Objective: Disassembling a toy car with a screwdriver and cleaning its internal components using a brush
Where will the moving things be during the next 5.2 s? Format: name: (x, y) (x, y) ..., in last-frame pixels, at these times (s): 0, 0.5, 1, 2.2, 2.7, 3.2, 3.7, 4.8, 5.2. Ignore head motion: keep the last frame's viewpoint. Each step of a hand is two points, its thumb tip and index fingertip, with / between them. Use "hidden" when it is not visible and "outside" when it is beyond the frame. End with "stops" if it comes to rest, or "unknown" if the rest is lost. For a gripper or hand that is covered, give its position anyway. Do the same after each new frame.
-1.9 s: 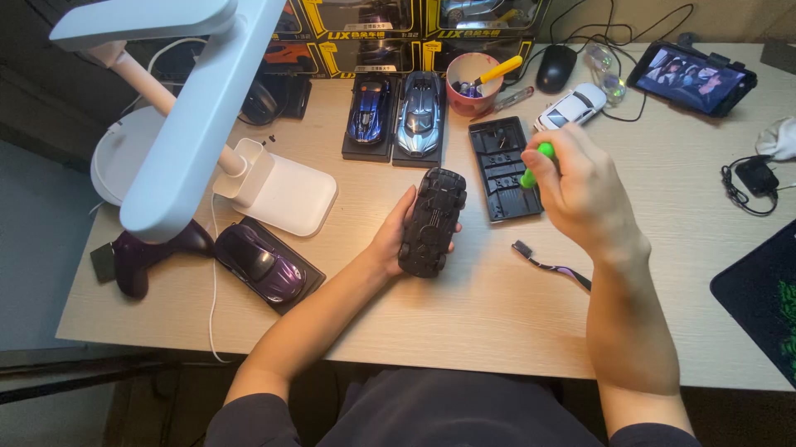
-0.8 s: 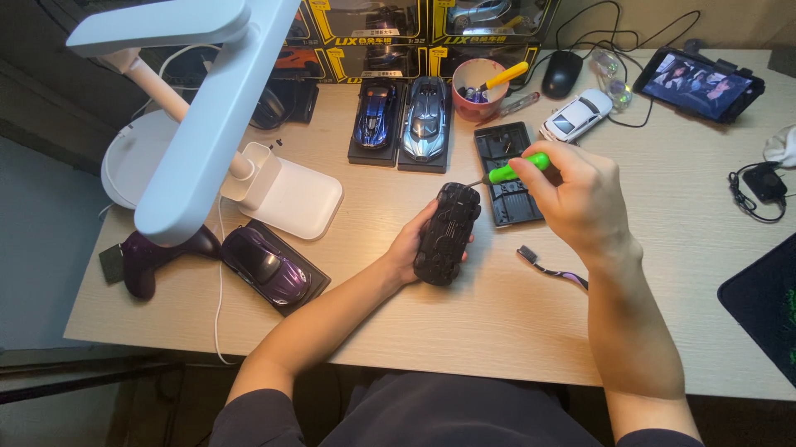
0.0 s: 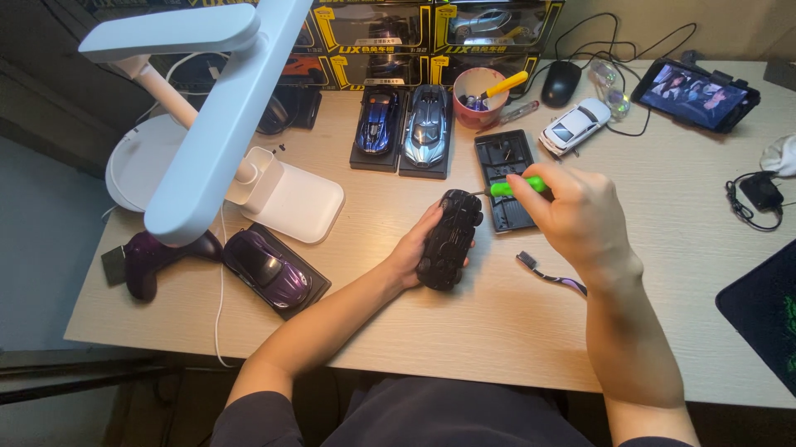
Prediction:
green-handled screwdriver: (507, 189) (507, 190) (507, 188) (512, 191) (512, 193) (515, 194) (512, 145) (535, 149) (544, 143)
black toy car chassis with wheels and wiring: (451, 241) (450, 241) (447, 239) (450, 240) (450, 239) (449, 240) (451, 225) (434, 223) (437, 225)
black toy car body shell: (446, 238) (445, 239) (443, 236) (445, 237) (445, 237) (444, 238) (439, 210) (425, 220) (427, 222)
left hand: (444, 210)/(458, 195) (445, 210)/(459, 194) (441, 207)/(455, 194) (444, 210)/(458, 194) (443, 209)/(457, 197) (445, 210)/(457, 194) (454, 209)/(448, 167) (421, 192)/(432, 177) (426, 198)/(434, 178)
right hand: (515, 174)/(530, 184) (520, 186)/(519, 148) (507, 202)/(523, 160) (532, 176)/(541, 132) (498, 209)/(544, 134) (531, 192)/(528, 171) (510, 150)/(493, 173) (522, 158)/(509, 176) (520, 161)/(508, 184)

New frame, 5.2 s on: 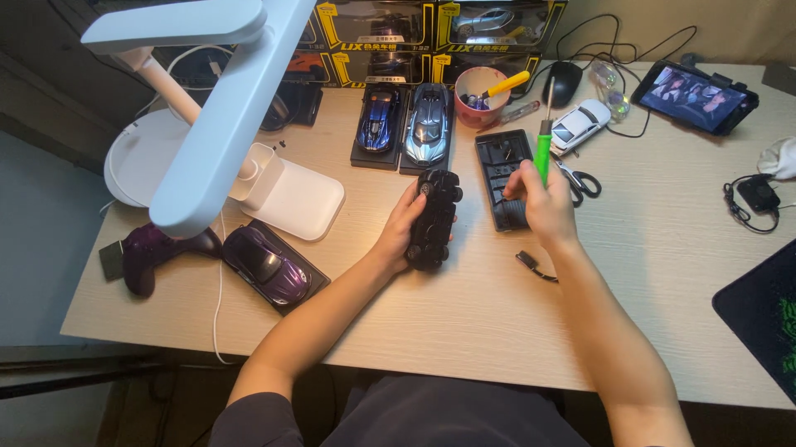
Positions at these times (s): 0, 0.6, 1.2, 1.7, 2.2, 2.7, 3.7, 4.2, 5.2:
green-handled screwdriver: (544, 143) (472, 186) (457, 196) (475, 186) (454, 211) (437, 218) (443, 232) (440, 234) (467, 228)
black toy car chassis with wheels and wiring: (437, 222) (444, 235) (447, 251) (429, 254) (442, 253) (436, 256) (446, 262) (449, 262) (463, 265)
black toy car body shell: (427, 220) (438, 224) (447, 239) (399, 187) (389, 201) (381, 210) stops
black toy car seat insert: hidden hidden hidden (430, 242) (442, 243) (437, 247) (447, 254) (449, 254) (465, 254)
left hand: (426, 195)/(434, 176) (446, 254)/(456, 202) (449, 264)/(461, 217) (417, 199)/(401, 156) (411, 212)/(397, 176) (423, 271)/(431, 231) (435, 277)/(430, 241) (450, 277)/(446, 236) (447, 277)/(445, 234)
right hand: (520, 160)/(508, 183) (448, 250)/(478, 221) (455, 270)/(469, 224) (459, 266)/(480, 220) (468, 275)/(475, 230) (451, 268)/(456, 233) (468, 271)/(470, 241) (468, 275)/(468, 244) (495, 269)/(501, 247)

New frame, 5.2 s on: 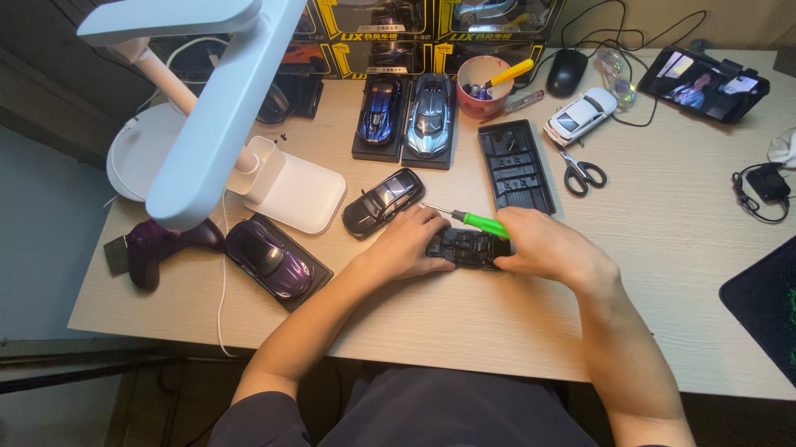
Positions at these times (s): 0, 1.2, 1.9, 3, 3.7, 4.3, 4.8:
green-handled screwdriver: (470, 220) (454, 227) (588, 203) (484, 207) (514, 218) (513, 270) (477, 251)
black toy car chassis with wheels and wiring: (466, 257) (458, 255) (457, 251) (451, 258) (441, 259) (422, 227) (439, 210)
black toy car seat insert: (469, 246) (461, 247) (545, 224) (471, 212) (482, 219) stops
left hand: (450, 269)/(448, 226) (453, 268)/(442, 236) (446, 278)/(435, 235) (435, 289)/(432, 241) (421, 282)/(428, 238) (414, 257)/(410, 210) (454, 217)/(453, 208)
right hand: (499, 261)/(504, 239) (492, 269)/(493, 241) (557, 249)/(586, 230) (480, 237)/(501, 217) (528, 225)/(535, 241) (523, 272)/(529, 276) (482, 274)/(495, 260)

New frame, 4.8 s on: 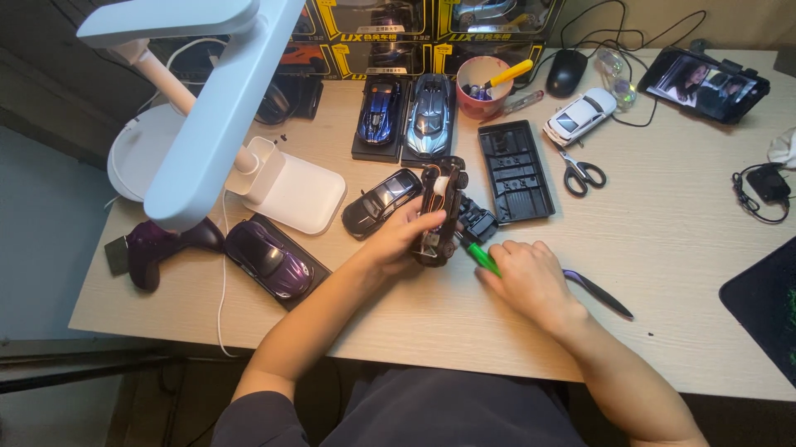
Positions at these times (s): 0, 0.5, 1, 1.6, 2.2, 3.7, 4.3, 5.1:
purple and black toothbrush: (577, 278) (569, 274) (551, 219) (528, 227) (522, 252) stops
black toy car chassis with wheels and wiring: (438, 211) (440, 198) (441, 220) (450, 232) (449, 233) (455, 238) stops
left hand: (453, 217)/(452, 209) (413, 184)/(443, 175) (422, 209)/(461, 205) (430, 222)/(457, 206) (427, 225)/(448, 209) (436, 228)/(462, 212) stops
right hand: (481, 275)/(494, 261) (554, 276)/(567, 268) (536, 224)/(520, 197) (515, 229)/(489, 212) (506, 254)/(481, 250) (509, 257)/(487, 254) (504, 248)/(483, 244) (505, 254)/(487, 248)

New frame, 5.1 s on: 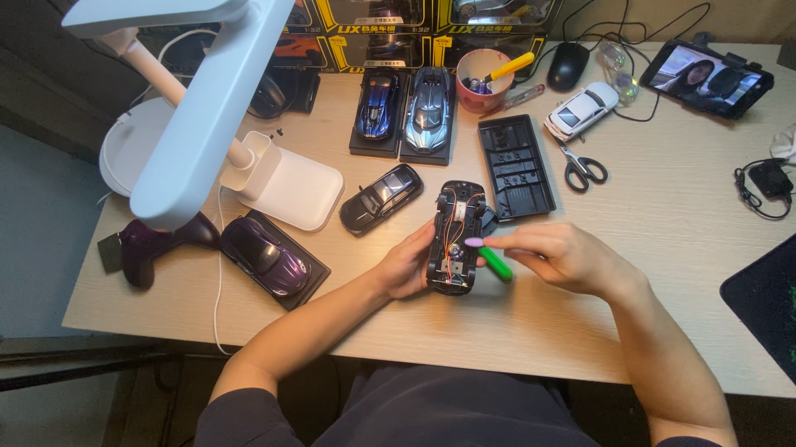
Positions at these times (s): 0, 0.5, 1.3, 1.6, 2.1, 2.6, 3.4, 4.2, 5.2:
purple and black toothbrush: (526, 248) (525, 249) (511, 229) (508, 238) (504, 253) (512, 231) (512, 230) (509, 239) (519, 251)
black toy car chassis with wheels and wiring: (456, 238) (456, 238) (463, 240) (465, 239) (467, 240) (467, 243) stops
left hand: (436, 227)/(463, 211) (436, 227)/(463, 212) (443, 305)/(470, 217) (454, 305)/(474, 221) (454, 303)/(471, 221) (455, 309)/(476, 223) (455, 309)/(478, 225) (456, 311)/(477, 226) (455, 305)/(475, 225)
right hand: (506, 253)/(488, 246) (505, 256)/(484, 250) (513, 239)/(500, 222) (502, 245)/(495, 240) (504, 256)/(499, 257) (514, 237)/(504, 237) (514, 236)/(506, 237) (511, 243)/(504, 244) (511, 253)/(508, 240)

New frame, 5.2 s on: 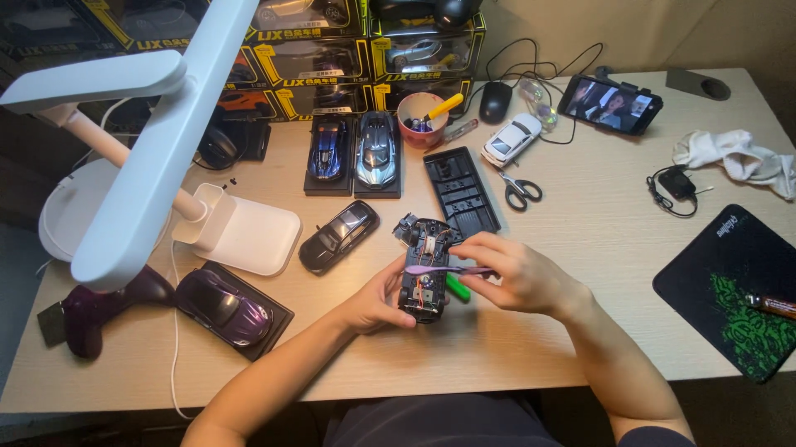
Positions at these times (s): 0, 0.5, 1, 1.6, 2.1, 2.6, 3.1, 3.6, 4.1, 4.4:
purple and black toothbrush: (468, 271) hidden hidden hidden hidden (585, 268) (492, 197) (480, 207) (466, 212) (472, 210)
black toy car chassis with wheels and wiring: (427, 271) (421, 265) (422, 263) (424, 263) (424, 266) (419, 257) (418, 260) (417, 257) (424, 266) (421, 265)

